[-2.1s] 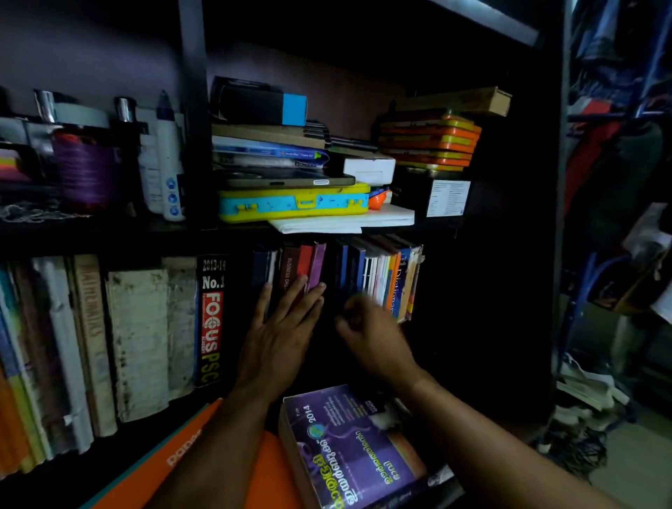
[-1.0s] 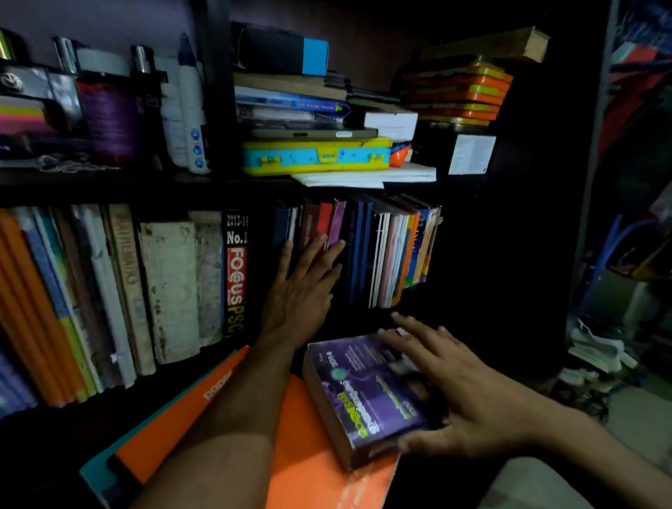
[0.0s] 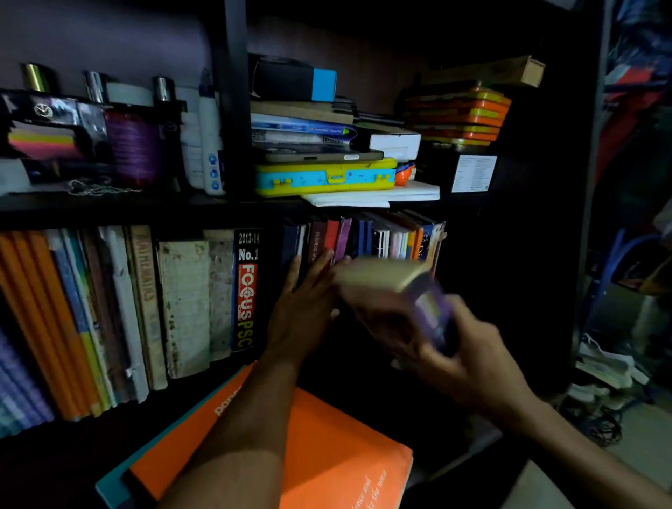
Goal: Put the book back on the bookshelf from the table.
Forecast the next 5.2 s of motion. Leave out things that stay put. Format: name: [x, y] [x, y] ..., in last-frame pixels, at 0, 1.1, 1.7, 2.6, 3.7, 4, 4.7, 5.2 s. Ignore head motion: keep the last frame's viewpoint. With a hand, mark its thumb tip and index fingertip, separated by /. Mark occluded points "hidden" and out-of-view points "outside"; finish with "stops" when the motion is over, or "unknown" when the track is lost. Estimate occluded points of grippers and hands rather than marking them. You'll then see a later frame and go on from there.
thick purple book: [397, 306] [400, 330] [404, 319] [365, 268] [372, 247] [369, 268] stops
left hand: [329, 306]/[346, 266] [332, 301]/[340, 256] [330, 302]/[341, 254] [337, 302]/[338, 260] [338, 321]/[350, 278] [349, 346]/[354, 308] [366, 287]/[371, 267] [335, 277]/[341, 231]
right hand: [415, 342]/[425, 309] [362, 283]/[378, 294] [366, 279]/[378, 288] [337, 307]/[365, 279] [374, 300]/[408, 269] [373, 303]/[407, 271] [374, 302]/[408, 274] [357, 302]/[375, 273]

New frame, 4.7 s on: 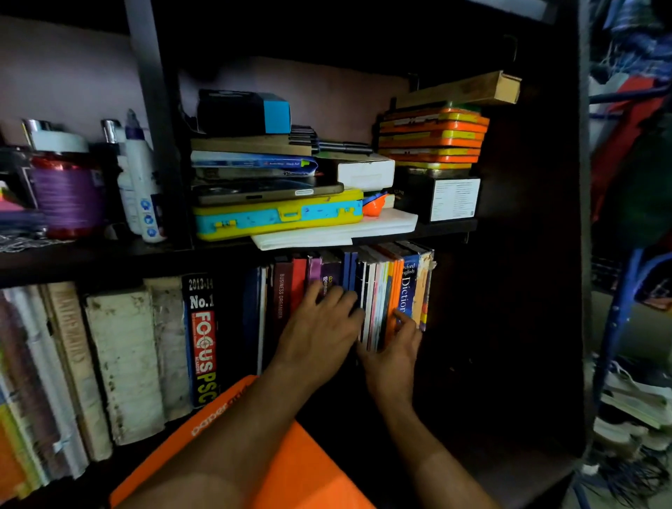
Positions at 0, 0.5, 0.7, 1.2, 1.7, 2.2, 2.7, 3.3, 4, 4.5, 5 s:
blue paperback book: [350, 275] [350, 275] [350, 275] [329, 303] [332, 314] [357, 353] [360, 338] [378, 382] [357, 370] [331, 349] [319, 343]
left hand: [342, 330]/[349, 306] [309, 318]/[314, 267] [320, 303]/[325, 251] [307, 317]/[316, 263] [302, 312]/[302, 272] [305, 307]/[311, 280] [302, 316]/[298, 293] [300, 294]/[302, 297] [314, 286]/[312, 275] [313, 303]/[306, 252] [304, 298]/[304, 255]
right hand: [356, 344]/[394, 310] [334, 346]/[355, 311] [334, 343]/[356, 308] [334, 320]/[341, 332] [332, 334]/[348, 326] [358, 358]/[370, 342] [378, 332]/[378, 322] [391, 351]/[388, 335] [372, 337]/[367, 316] [346, 322]/[359, 298] [340, 340]/[367, 314]

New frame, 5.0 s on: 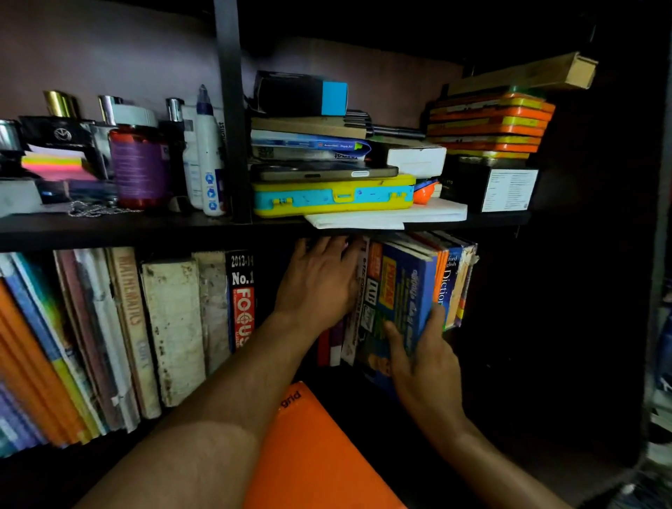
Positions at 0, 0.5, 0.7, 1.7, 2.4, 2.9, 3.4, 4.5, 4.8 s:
blue paperback book: [397, 313] [372, 290] [348, 289] stops
orange Papergrid notebook: [310, 462] [310, 462] [310, 462] [310, 462] [310, 462] [310, 462] [310, 462] outside outside
left hand: [345, 282]/[347, 240] [356, 283]/[351, 235] [345, 357]/[374, 311] [325, 335]/[345, 280] [326, 328]/[319, 270] [279, 311]/[249, 277] [285, 318]/[262, 276] [204, 352]/[193, 309] outside/[87, 508]
right hand: [382, 325]/[410, 302] [349, 327]/[370, 293] [355, 343]/[353, 325] [440, 282]/[444, 294] [410, 284]/[446, 276] [317, 318]/[336, 263] [319, 327]/[346, 262] [266, 476]/[291, 392] [270, 503]/[297, 420]

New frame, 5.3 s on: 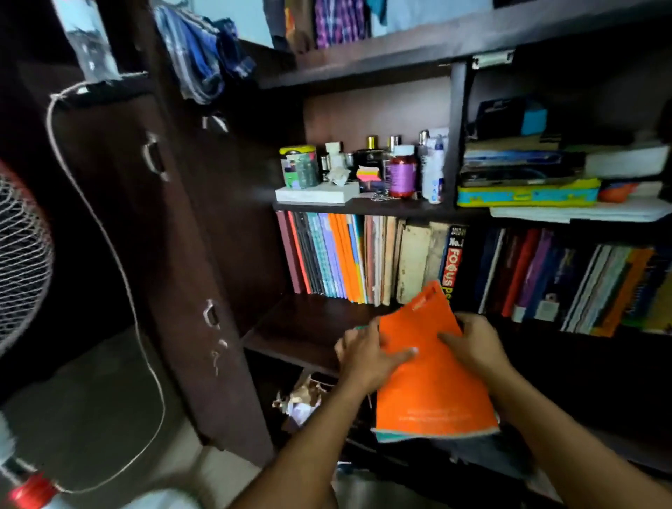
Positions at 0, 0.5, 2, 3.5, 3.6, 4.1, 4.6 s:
orange Papergrid notebook: [430, 373] [271, 275] [281, 273] [304, 262] [304, 260] [321, 260] [330, 249]
left hand: [417, 349]/[384, 319] [266, 294]/[251, 287] [275, 300]/[250, 297] [288, 289]/[284, 291] [286, 289]/[282, 288] [312, 290]/[308, 283] [317, 264]/[312, 254]
right hand: [441, 337]/[439, 327] [324, 257]/[330, 247] [337, 274]/[337, 256] [327, 308]/[327, 276] [326, 310]/[325, 278] [323, 314]/[324, 279] [327, 300]/[328, 282]

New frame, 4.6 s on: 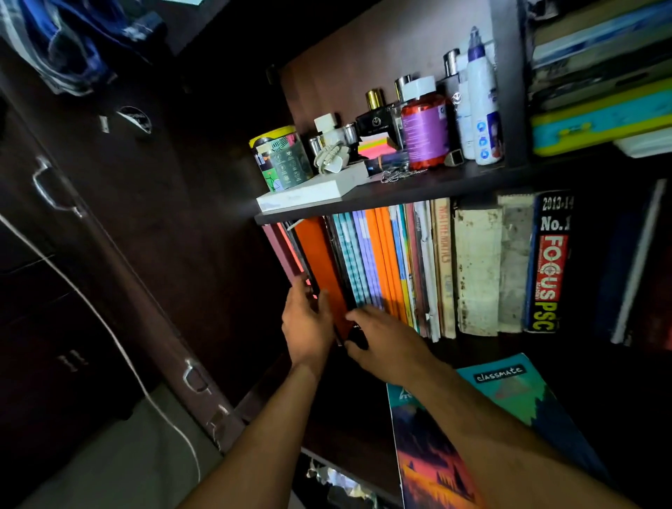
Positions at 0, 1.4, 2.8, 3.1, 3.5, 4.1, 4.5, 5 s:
orange Papergrid notebook: [318, 273] [311, 247] stops
teal Classmate notebook with mountain cover: [483, 446] [473, 453] [318, 336] [333, 325] [342, 323] [360, 302] [380, 291] [362, 292]
left hand: [323, 289]/[314, 276] [407, 391]/[376, 369] [328, 365]/[323, 357] [342, 370]/[338, 356] [345, 367]/[344, 356] [361, 342]/[364, 339] [390, 346]/[390, 335] [378, 340]/[376, 325]
right hand: [343, 342]/[344, 312] [423, 366]/[416, 337] [370, 317]/[407, 254] [383, 312]/[403, 258] [385, 317]/[388, 268] [383, 311]/[407, 276] [399, 305]/[402, 271] [381, 307]/[401, 265]

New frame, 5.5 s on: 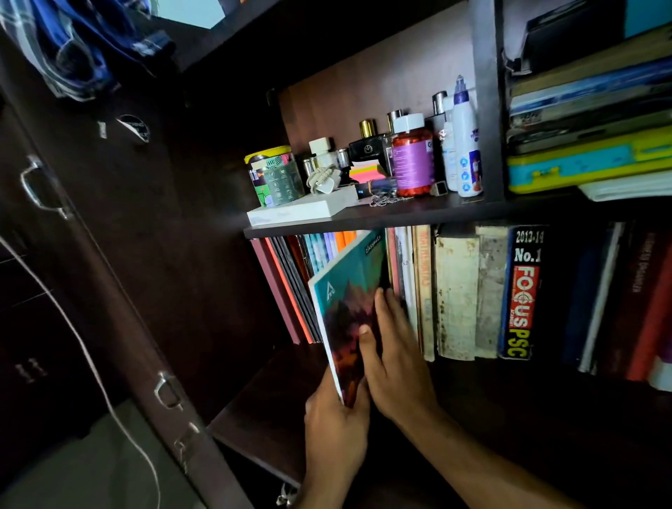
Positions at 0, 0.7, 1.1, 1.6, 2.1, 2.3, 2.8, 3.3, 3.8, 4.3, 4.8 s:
teal Classmate notebook with mountain cover: [349, 313] [375, 282] [379, 279] [380, 293] stops
left hand: [366, 374]/[362, 350] [380, 343]/[369, 332] [381, 321]/[379, 323] [416, 333]/[396, 298] unknown
right hand: [364, 328]/[377, 287] [371, 314]/[389, 329] [386, 317]/[382, 301] [442, 389]/[437, 374] unknown

